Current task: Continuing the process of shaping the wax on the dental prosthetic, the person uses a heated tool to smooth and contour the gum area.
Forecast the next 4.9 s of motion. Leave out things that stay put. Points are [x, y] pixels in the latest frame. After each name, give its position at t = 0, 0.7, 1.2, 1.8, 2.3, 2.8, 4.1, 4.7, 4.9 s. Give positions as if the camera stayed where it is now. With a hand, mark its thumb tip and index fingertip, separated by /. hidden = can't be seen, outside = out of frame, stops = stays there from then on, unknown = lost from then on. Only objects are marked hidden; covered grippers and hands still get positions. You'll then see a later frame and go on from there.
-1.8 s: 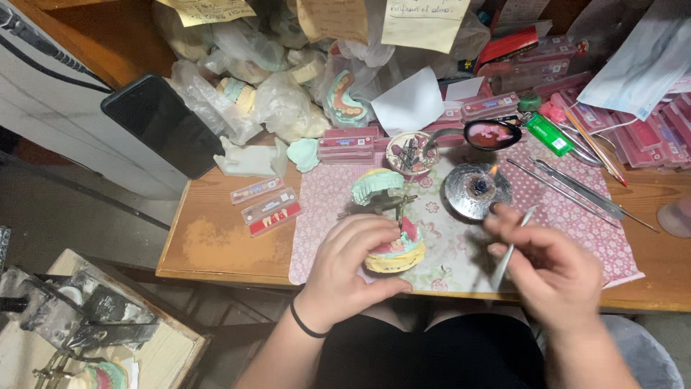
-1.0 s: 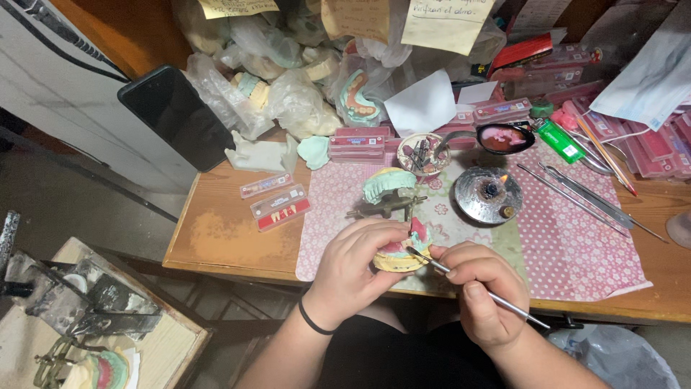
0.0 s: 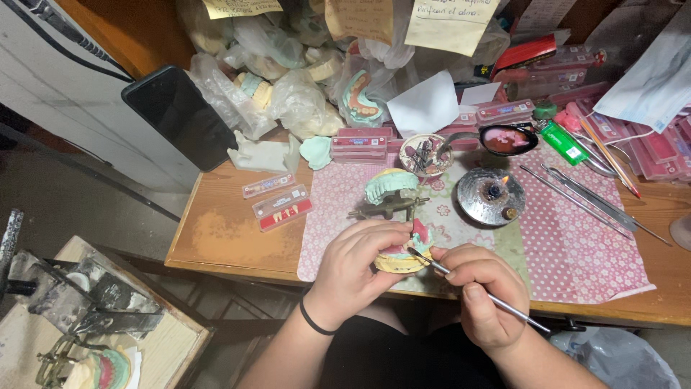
metal wax carving tool: [479, 290] [480, 289] [560, 219] [561, 215] [589, 200] [588, 162] [557, 202] [601, 167] [558, 204]
articulator with dental casts and pink wax: [398, 226] [399, 227] [402, 225] [426, 219] [423, 219] [419, 211] [413, 212] stops
left hand: [411, 270]/[408, 238] [414, 270]/[407, 238] [385, 264]/[397, 232] [450, 257]/[434, 225] [440, 255]/[432, 232] [453, 242]/[424, 222] [458, 250]/[415, 222] [459, 257]/[415, 230] [459, 259]/[414, 230]
right hand: [472, 285]/[451, 281] [472, 285]/[451, 281] [558, 207]/[543, 203] [570, 208]/[544, 200] [601, 194]/[583, 194] [591, 147]/[571, 152] [570, 202]/[553, 199] [600, 152]/[582, 153] [576, 198]/[550, 197]

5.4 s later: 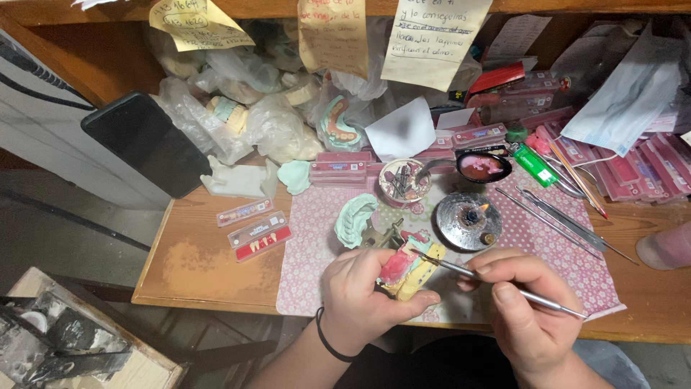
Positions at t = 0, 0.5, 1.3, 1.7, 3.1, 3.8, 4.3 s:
metal wax carving tool: [499, 284] [502, 287] [513, 273] [517, 278] [515, 287] [515, 286] [562, 251]
right hand: [501, 289]/[485, 277] [505, 295]/[490, 281] [517, 272]/[498, 266] [520, 278]/[501, 271] [521, 288]/[504, 278] [521, 289]/[505, 278] [568, 239]/[542, 235]

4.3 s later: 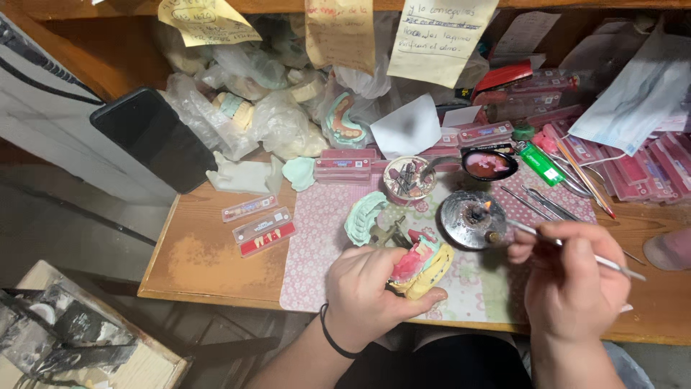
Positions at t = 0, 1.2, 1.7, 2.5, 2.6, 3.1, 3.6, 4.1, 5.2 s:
metal wax carving tool: [568, 249] [565, 227] [492, 330] [479, 331] [473, 330] [477, 332] [470, 330] [461, 335] [498, 334]
left hand: [448, 296]/[402, 261] [445, 288]/[417, 260] [442, 299]/[418, 260] [428, 295]/[423, 261] [424, 292]/[422, 261] [422, 292]/[422, 261] [424, 292]/[420, 261] [428, 293]/[419, 261] [436, 315]/[412, 254]
right hand: [574, 237]/[548, 233] [575, 224]/[546, 205] [463, 311]/[484, 323] [450, 313]/[472, 328] [443, 312]/[466, 327] [448, 310]/[479, 331] [442, 309]/[464, 326] [435, 309]/[461, 329] [464, 315]/[485, 321]

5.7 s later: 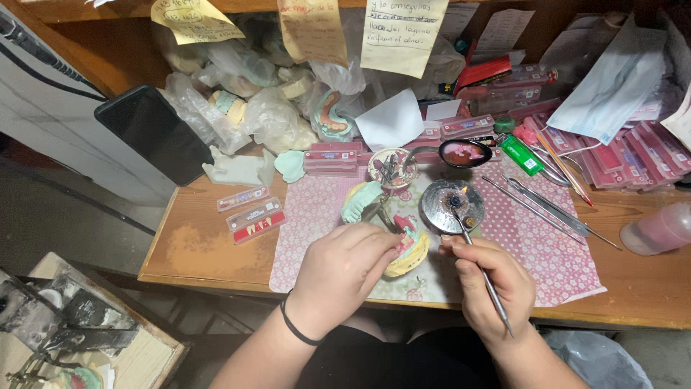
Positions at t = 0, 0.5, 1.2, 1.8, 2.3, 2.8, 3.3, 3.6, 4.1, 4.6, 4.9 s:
metal wax carving tool: [483, 271] [471, 266] [457, 266] [460, 267] [521, 240] [515, 242] [510, 240] [506, 232] [509, 222] [511, 222] [543, 191]
left hand: [398, 248]/[398, 242] [396, 247]/[394, 244] [389, 244]/[387, 245] [381, 249]/[379, 250] [440, 150]/[429, 146] [466, 147]/[457, 137] [465, 136]/[455, 137] [447, 134]/[431, 137] [369, 231]/[378, 178] [379, 217]/[375, 182] [377, 218]/[371, 205]
right hand: [463, 262]/[456, 250] [449, 257]/[442, 245] [424, 264]/[436, 247] [424, 265]/[438, 248] [514, 220]/[496, 195] [509, 225]/[496, 220] [496, 224]/[494, 226] [486, 230]/[489, 216] [509, 214]/[499, 210] [514, 215]/[505, 211] [543, 180]/[531, 179]

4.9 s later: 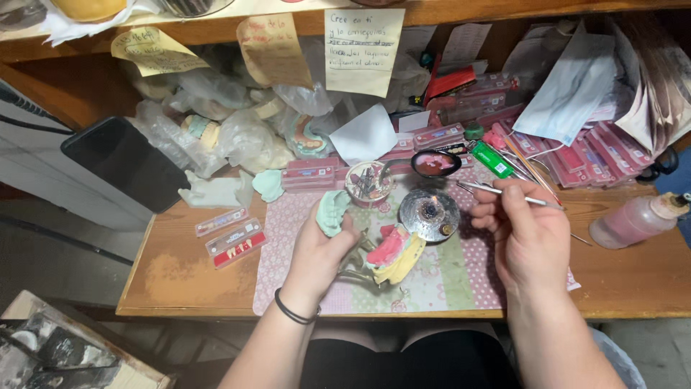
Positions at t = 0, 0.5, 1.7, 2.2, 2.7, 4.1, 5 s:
metal wax carving tool: [510, 196] [500, 185] [461, 266] [465, 256] [458, 263] [499, 205] [456, 275]
left hand: [354, 232]/[347, 220] [342, 231]/[329, 222] [340, 230]/[329, 217] [340, 229]/[328, 219] [339, 230]/[329, 217] [343, 226]/[335, 216] [344, 224]/[335, 209]
right hand: [508, 185]/[498, 184] [505, 177]/[496, 176] [469, 276]/[456, 266] [474, 264]/[464, 256] [468, 275]/[457, 261] [509, 199]/[492, 197] [463, 284]/[448, 276]

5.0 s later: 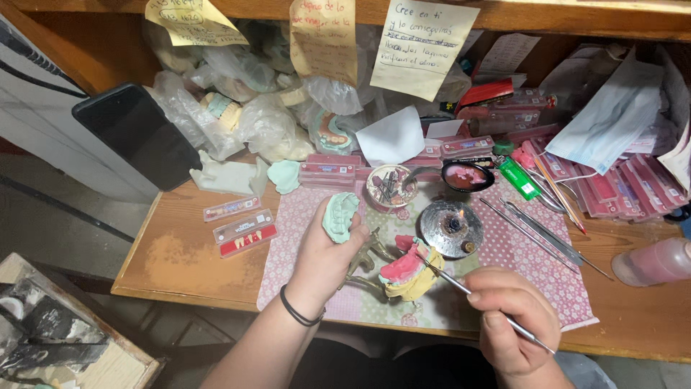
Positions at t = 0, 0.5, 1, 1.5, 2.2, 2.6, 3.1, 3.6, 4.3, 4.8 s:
metal wax carving tool: [485, 301] [491, 310] [534, 210] [532, 244] [485, 310] [490, 311] [497, 307] [513, 302] [568, 225] [526, 252]
right hand: [493, 313]/[475, 301] [499, 320]/[477, 309] [541, 202]/[523, 198] [547, 242]/[523, 237] [493, 323]/[473, 310] [498, 322]/[476, 308] [508, 318]/[486, 305] [517, 305]/[494, 292] [574, 228]/[556, 217] [527, 260]/[520, 248]

